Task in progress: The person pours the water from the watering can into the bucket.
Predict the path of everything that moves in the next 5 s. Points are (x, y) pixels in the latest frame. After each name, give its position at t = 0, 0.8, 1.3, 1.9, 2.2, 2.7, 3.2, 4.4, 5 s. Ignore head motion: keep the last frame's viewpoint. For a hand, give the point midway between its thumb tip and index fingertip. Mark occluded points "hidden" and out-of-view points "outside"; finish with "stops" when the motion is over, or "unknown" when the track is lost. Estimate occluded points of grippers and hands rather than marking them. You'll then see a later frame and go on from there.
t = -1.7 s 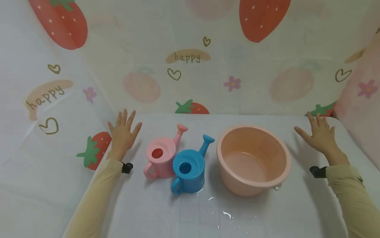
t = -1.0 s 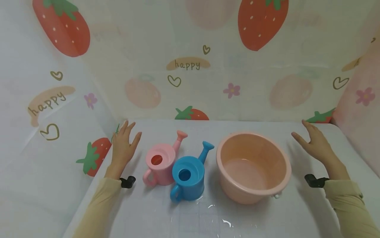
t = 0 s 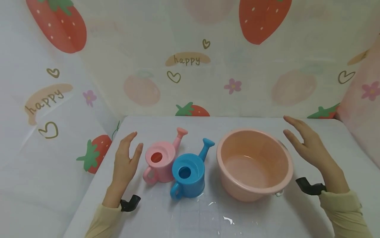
blue watering can: (189, 175) (189, 175) (189, 175) (189, 175) (189, 173) (189, 174) (189, 173) (187, 173) (183, 170)
left hand: (141, 138) (150, 158) (158, 169) (172, 181) (177, 183) (180, 182) (180, 180) (174, 178) (167, 174)
right hand: (276, 125) (262, 134) (258, 137) stops

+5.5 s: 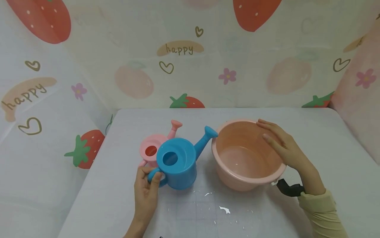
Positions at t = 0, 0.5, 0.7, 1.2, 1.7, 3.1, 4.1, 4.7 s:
blue watering can: (178, 163) (181, 162) (183, 162) (184, 160) (184, 158) (185, 155) stops
left hand: (159, 167) (162, 163) (162, 162) (162, 159) (162, 157) (162, 150) (164, 147) (164, 145)

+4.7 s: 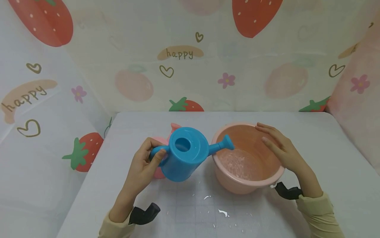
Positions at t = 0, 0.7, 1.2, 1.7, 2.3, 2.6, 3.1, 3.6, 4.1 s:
left hand: (164, 148) (165, 146) (166, 144) (166, 144) (167, 143) stops

